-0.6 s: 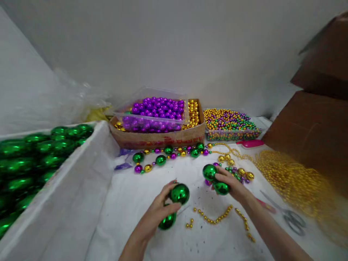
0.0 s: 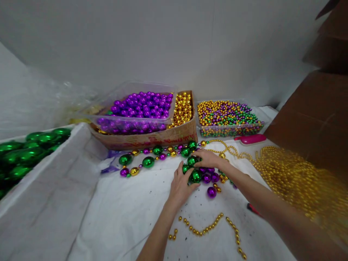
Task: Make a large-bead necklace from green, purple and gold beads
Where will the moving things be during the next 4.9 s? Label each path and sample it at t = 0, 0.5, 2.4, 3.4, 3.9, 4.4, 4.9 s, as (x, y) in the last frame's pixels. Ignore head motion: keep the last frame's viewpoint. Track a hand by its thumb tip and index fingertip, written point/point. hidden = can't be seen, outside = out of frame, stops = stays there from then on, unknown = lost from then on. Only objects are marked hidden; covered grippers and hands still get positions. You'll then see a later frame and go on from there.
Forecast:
large green bead: (186, 170) (186, 187) stops
long beading needle: (161, 228) (161, 228) hidden (198, 200) (217, 200) (218, 195) (260, 186)
left hand: (198, 185)/(193, 169) (157, 209)/(160, 208) unknown
right hand: (193, 161)/(192, 156) (211, 172)/(208, 171) (282, 229)/(276, 233) (323, 211)/(322, 214) (281, 235)/(271, 219) (243, 224)/(242, 231) (280, 219)/(279, 224)

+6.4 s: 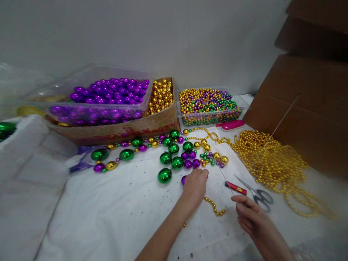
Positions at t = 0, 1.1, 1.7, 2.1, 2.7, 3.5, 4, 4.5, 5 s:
long beading needle: (227, 181) (219, 185) (209, 195) (208, 194) (207, 200) (223, 185) (224, 184) (220, 185) (220, 185)
small green bead: hidden (199, 159) (191, 170) (189, 173) (188, 174) (220, 180) (222, 179) (222, 188) (221, 188)
left hand: (205, 177)/(209, 176) (198, 160)/(201, 156) (190, 172)/(190, 166) (188, 173)/(189, 168) (187, 173)/(188, 170) (199, 168)/(200, 167) (200, 164)/(201, 161) (201, 165)/(199, 161) (201, 167)/(198, 163)
right hand: (239, 205)/(233, 201) (234, 208)/(228, 206) (226, 221)/(220, 219) (226, 222)/(220, 220) (224, 227)/(219, 225) (234, 208)/(230, 207) (235, 207)/(231, 206) (233, 211)/(228, 210) (233, 210)/(228, 209)

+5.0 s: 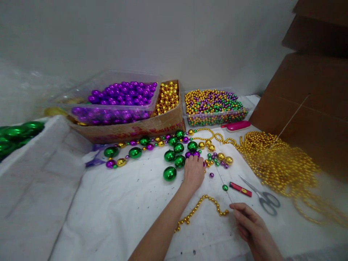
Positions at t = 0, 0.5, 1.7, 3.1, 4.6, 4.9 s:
long beading needle: (223, 184) (236, 183) (215, 192) (216, 192) (230, 182) (229, 180)
small green bead: (225, 188) (237, 186) (218, 197) (224, 206) (239, 202) (238, 203)
medium gold bead: (221, 157) (222, 156) (199, 163) (204, 172) (234, 189) (233, 190)
left hand: (205, 166)/(203, 162) (220, 158)/(224, 151) (196, 159)/(200, 159) (200, 168)/(205, 166) (215, 165)/(219, 165) (212, 163)/(216, 162)
right hand: (236, 209)/(232, 208) (246, 209)/(242, 207) (231, 218)/(228, 219) (228, 215)/(226, 216) (241, 209)/(240, 213) (241, 209)/(239, 214)

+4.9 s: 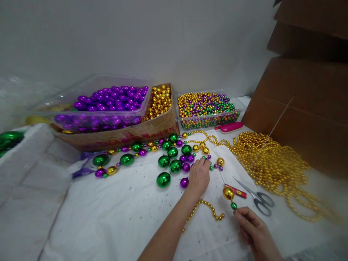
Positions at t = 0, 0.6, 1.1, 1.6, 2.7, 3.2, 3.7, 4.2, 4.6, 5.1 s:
large green bead: (164, 179) (164, 179) (164, 179) (164, 179) (164, 179) (164, 179) (166, 181) (164, 185) (163, 186) (167, 189)
long beading needle: (224, 183) (225, 182) (220, 183) (212, 192) (187, 188) (203, 180) (214, 180) (192, 201) (192, 207) (190, 208)
small green bead: (234, 206) (235, 204) (231, 206) (224, 213) (202, 202) (190, 206) (182, 239) stops
medium gold bead: (228, 193) (229, 191) (225, 193) (217, 200) (197, 200) (198, 206) (192, 231) stops
small purple bead: hidden (209, 156) (205, 161) (197, 167) (194, 194) (204, 206) (203, 217) stops
left hand: (207, 166)/(210, 165) (206, 158)/(209, 157) (206, 161)/(206, 159) (197, 168)/(199, 163) (180, 179)/(181, 178) (173, 186)/(176, 180) (172, 180)/(166, 171) (158, 184)/(164, 176) (157, 186)/(162, 180) (164, 194)/(167, 179)
right hand: (236, 212)/(235, 218) (236, 212)/(236, 216) (234, 214)/(233, 219) (228, 219)/(229, 226) (216, 197)/(215, 186) (211, 187)/(210, 197) (221, 191)/(219, 197) (210, 217)/(207, 217) (210, 225)/(206, 225) (206, 225)/(203, 224)

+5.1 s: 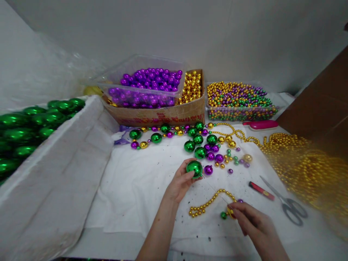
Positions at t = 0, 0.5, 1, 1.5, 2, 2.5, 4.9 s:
large green bead: (194, 170) (198, 171) (205, 167) (201, 170) (202, 171) (200, 171) (181, 174)
long beading needle: (215, 191) (219, 191) (223, 175) (218, 183) (215, 180) (213, 181) (172, 64)
left hand: (194, 172)/(195, 160) (199, 172)/(199, 165) (200, 162)/(206, 164) (194, 161)/(206, 168) (195, 163)/(206, 168) (193, 163)/(204, 168) (169, 164)/(173, 157)
right hand: (233, 210)/(228, 209) (230, 205)/(227, 205) (242, 186)/(236, 179) (236, 201)/(221, 192) (225, 192)/(211, 184) (224, 193)/(211, 185) (179, 88)/(163, 88)

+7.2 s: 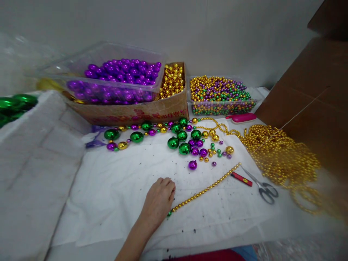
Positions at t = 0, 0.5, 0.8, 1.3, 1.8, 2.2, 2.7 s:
long beading needle: hidden hidden (236, 165) (226, 167) (221, 167) (177, 167) (167, 165)
small gold bead: (206, 159) (206, 159) (199, 160) (183, 160) (187, 168) (194, 163) (200, 158)
left hand: (173, 190)/(174, 195) (187, 183)/(189, 177) (205, 159)/(210, 160) (186, 161)/(187, 159) (189, 167)/(192, 165) (190, 173)/(193, 176) (184, 173)/(188, 177)

